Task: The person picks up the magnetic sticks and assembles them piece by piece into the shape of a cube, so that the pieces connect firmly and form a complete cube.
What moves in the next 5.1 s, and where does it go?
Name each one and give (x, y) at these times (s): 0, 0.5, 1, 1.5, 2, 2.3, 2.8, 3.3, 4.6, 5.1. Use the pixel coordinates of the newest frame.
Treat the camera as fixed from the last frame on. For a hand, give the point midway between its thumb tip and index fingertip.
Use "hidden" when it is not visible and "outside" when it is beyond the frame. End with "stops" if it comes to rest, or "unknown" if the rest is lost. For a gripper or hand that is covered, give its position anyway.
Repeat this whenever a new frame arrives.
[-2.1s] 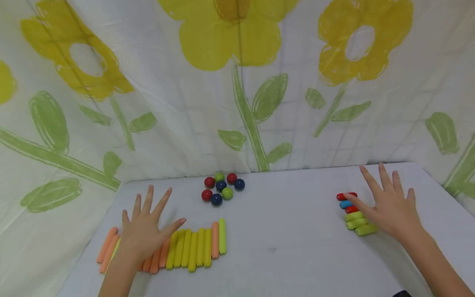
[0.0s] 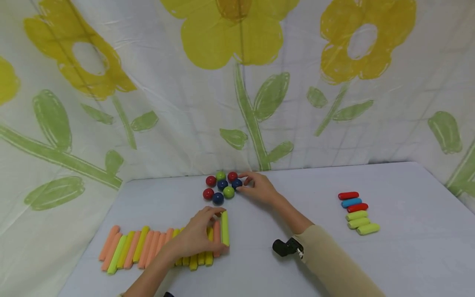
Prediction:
long lime-green magnetic stick: (225, 229) (237, 219) (240, 218) (246, 220) (253, 220) (254, 221) (255, 212) (266, 209) (273, 201) (273, 201)
dark blue magnetic ball: (237, 184) (236, 184) (243, 184) (253, 184) (256, 191) (258, 195) (272, 200) (288, 208) (294, 200) (294, 200)
left hand: (225, 227) (235, 217) (237, 214) (243, 217) (250, 220) (251, 220) (247, 214) (253, 209) (225, 182) (216, 195)
right hand: (235, 183) (233, 184) (240, 184) (248, 181) (252, 188) (255, 192) (269, 197) (285, 206) (290, 199) (290, 199)

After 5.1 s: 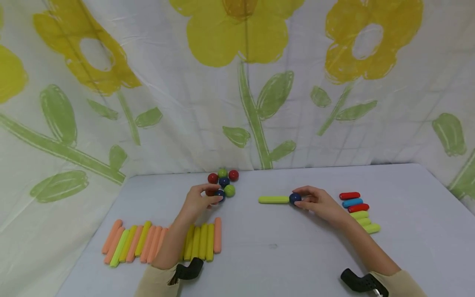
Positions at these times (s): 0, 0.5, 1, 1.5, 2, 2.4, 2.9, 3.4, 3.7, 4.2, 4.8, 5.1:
dark blue magnetic ball: (220, 196) (218, 195) (237, 189) (248, 197) (251, 199) stops
green magnetic ball: (229, 191) (229, 191) (229, 191) (229, 191) (229, 191) (229, 191) (229, 191) (229, 191) (229, 191) (231, 191) (237, 199) (256, 228)
left hand: (218, 193) (218, 193) (238, 187) (249, 196) (252, 198) (254, 199) (251, 199) (244, 195) (230, 186) (230, 189) (238, 199) (256, 226)

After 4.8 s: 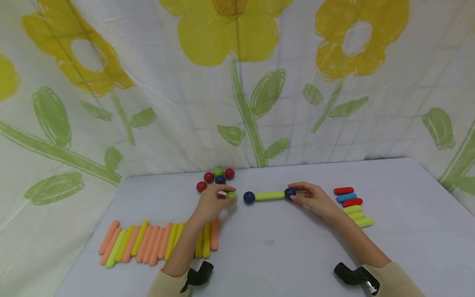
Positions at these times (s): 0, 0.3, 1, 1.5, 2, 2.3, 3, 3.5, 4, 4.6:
green magnetic ball: (232, 197) (251, 225) (254, 237) stops
left hand: (233, 197) (251, 223) (255, 237) (255, 239) (254, 240) stops
right hand: (287, 192) (287, 192) (287, 192) (288, 192) (288, 192) (288, 192) (288, 190) (282, 176) (232, 170) (227, 172)

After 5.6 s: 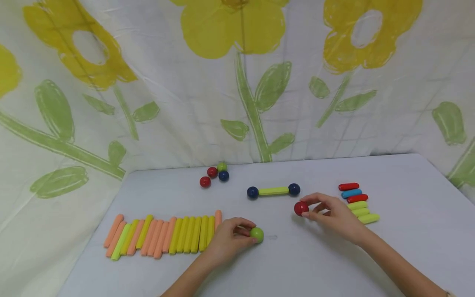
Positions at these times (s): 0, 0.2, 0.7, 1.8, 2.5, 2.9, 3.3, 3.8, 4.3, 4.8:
red magnetic ball: (301, 208) (305, 220) (307, 229) stops
long peach magnetic stick: (218, 220) (218, 220) (218, 220) (218, 220) (218, 220) (218, 220) (218, 220) (218, 229) (220, 216) (235, 204)
left hand: (254, 234) (255, 235) (255, 233) (256, 234) (253, 233) (234, 221) (218, 219) (218, 227) (219, 212) (233, 201)
right hand: (299, 208) (303, 221) (305, 229) (305, 229) (306, 229) (305, 228) (306, 228) (306, 228) (308, 222) (278, 219)

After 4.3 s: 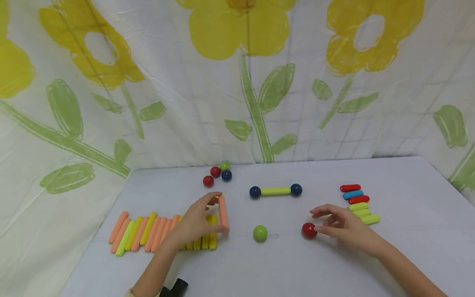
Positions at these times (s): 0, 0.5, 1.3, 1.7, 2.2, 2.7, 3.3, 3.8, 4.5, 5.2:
red magnetic ball: (309, 230) (309, 230) (309, 230) (309, 230) (309, 230) (309, 230) (309, 230) (309, 230) (321, 224) (324, 223)
long peach magnetic stick: (223, 214) (238, 202) (246, 209) (249, 210) (252, 212) (255, 213) (257, 211) stops
left hand: (222, 211) (235, 200) (242, 203) (246, 210) (249, 212) (251, 212) (252, 212) (243, 212) (213, 219) (215, 230)
right hand: (310, 221) (280, 218) (258, 232) (256, 235) (256, 236) (256, 237) (257, 234) (259, 234) (305, 221) (319, 222)

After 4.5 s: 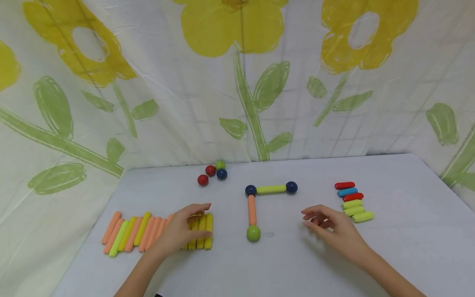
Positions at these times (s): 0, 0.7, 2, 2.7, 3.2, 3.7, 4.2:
red magnetic ball: (315, 222) (319, 221) (315, 220) (311, 221) (306, 226) (303, 230) (304, 232)
long yellow magnetic stick: (209, 231) (209, 231) (247, 216) (273, 227) (278, 231) stops
left hand: (209, 218) (210, 229) (247, 222) (271, 230) (269, 234) (270, 234) (246, 220)
right hand: (301, 219) (314, 220) (310, 220) (306, 220) (302, 224) (300, 230) (300, 231)

